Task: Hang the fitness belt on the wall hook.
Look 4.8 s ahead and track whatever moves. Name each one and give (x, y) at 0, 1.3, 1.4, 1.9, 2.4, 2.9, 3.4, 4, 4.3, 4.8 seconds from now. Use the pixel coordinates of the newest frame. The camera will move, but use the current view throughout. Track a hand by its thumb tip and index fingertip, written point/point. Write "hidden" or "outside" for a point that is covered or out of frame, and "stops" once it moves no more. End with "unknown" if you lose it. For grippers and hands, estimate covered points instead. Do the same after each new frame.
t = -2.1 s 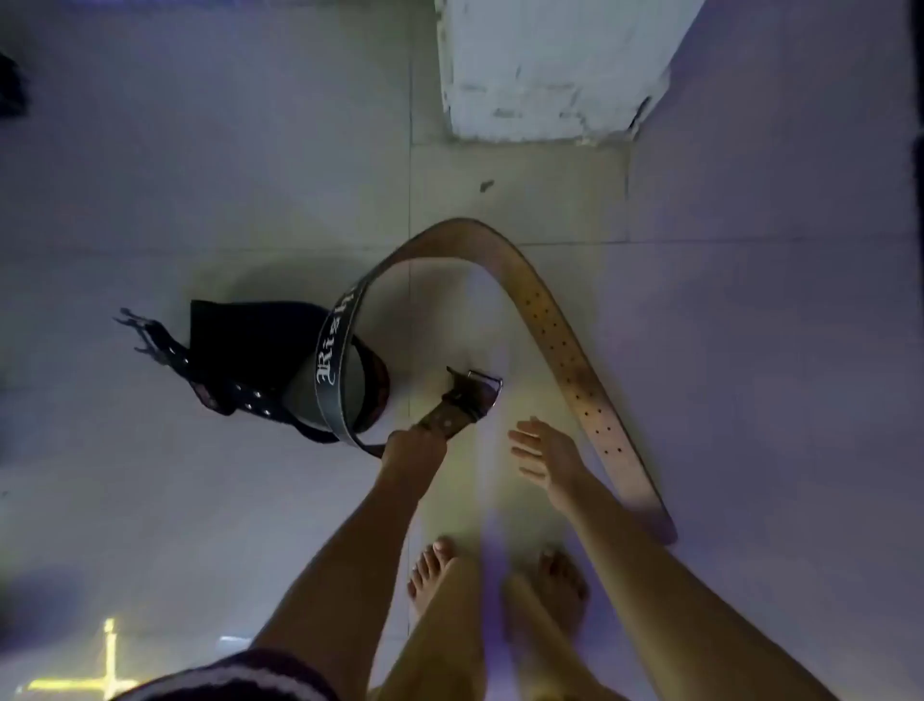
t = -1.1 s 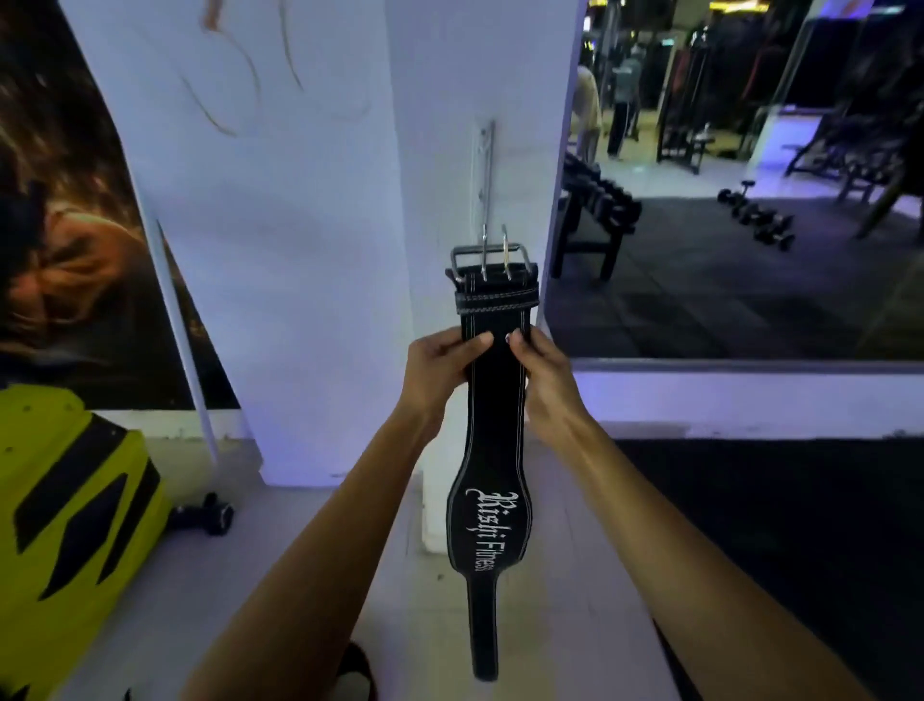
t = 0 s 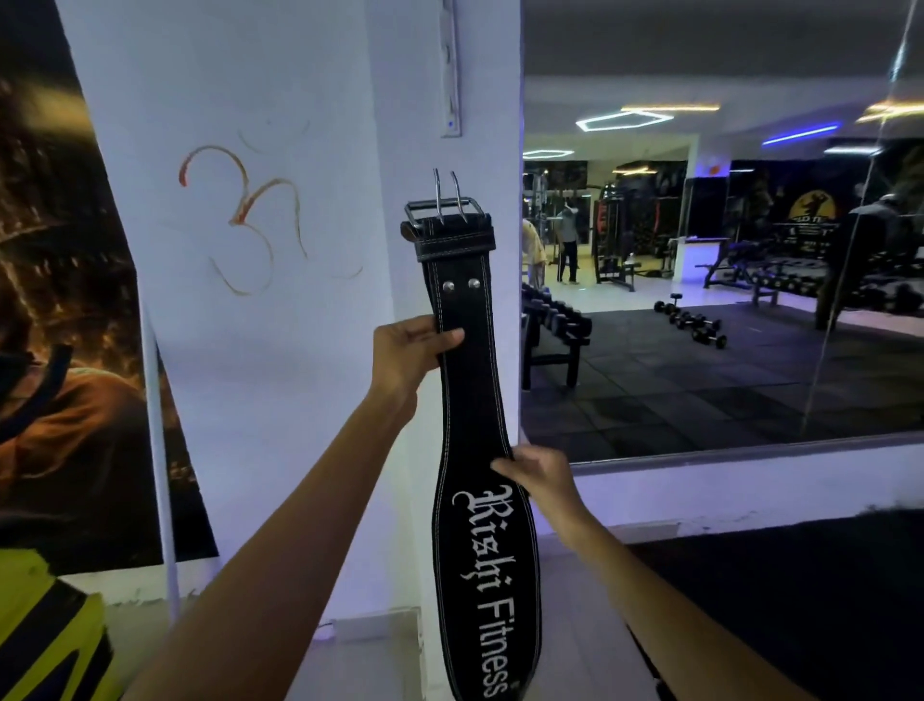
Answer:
black Rishi Fitness leather belt: (484, 520) (494, 543) (492, 548) (487, 540) (486, 574) (496, 577) (467, 578) (445, 445) (465, 306) (460, 243)
left hand: (463, 339)/(460, 322) (476, 564)/(456, 565) (467, 518)/(460, 518) (463, 354)/(462, 336) (453, 352)/(472, 356) (462, 297)/(480, 334) (434, 313)/(466, 341) (407, 211)/(426, 256) (417, 101)/(437, 142) (420, 50)/(419, 57)
right hand: (481, 461)/(500, 481) (502, 335)/(494, 325) (501, 338)/(490, 328) (511, 559)/(510, 549) (493, 308)/(477, 323) (492, 319)/(478, 329) (468, 318)/(465, 333) (467, 203)/(453, 256) (471, 88)/(466, 123) (470, 35)/(474, 51)

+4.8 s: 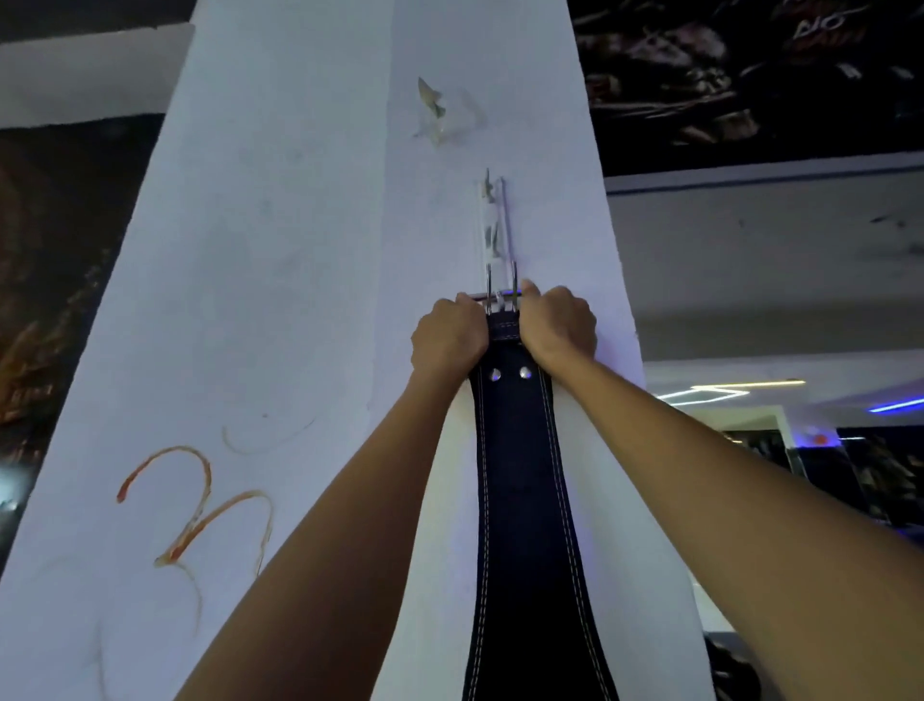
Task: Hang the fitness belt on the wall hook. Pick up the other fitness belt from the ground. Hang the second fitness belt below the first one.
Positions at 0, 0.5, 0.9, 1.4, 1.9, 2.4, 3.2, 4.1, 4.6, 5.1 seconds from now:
black Rishi Fitness leather belt: (537, 650) (538, 654) outside hidden hidden hidden hidden hidden hidden hidden
left hand: (450, 301)/(453, 315) (488, 301)/(466, 327) (491, 375)/(484, 353) outside unknown
right hand: (536, 276)/(543, 304) (516, 308)/(532, 338) (529, 376)/(546, 340) outside unknown

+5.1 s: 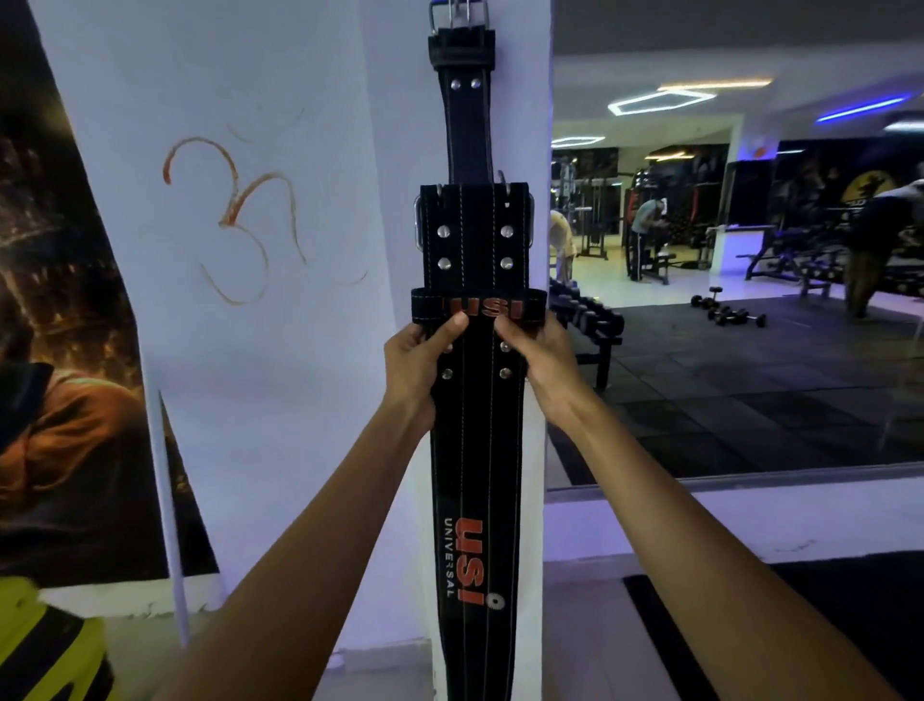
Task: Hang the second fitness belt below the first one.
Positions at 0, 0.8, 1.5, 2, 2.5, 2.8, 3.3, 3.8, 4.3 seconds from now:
black USI belt with red logo: (476, 484) (470, 458) (500, 495) (489, 528) (485, 531) (478, 550) (477, 521) (464, 262) (461, 182)
left hand: (467, 319)/(466, 316) (459, 313)/(460, 313) (474, 542)/(480, 536) (453, 285)/(471, 298) (459, 267)/(476, 300) (441, 276)/(451, 318) (418, 233)/(437, 268) outside outside
right hand: (492, 325)/(494, 308) (502, 315)/(498, 302) (513, 317)/(507, 314) (504, 297)/(485, 305) (514, 280)/(487, 294) (507, 280)/(483, 300) (501, 246)/(496, 265) outside outside

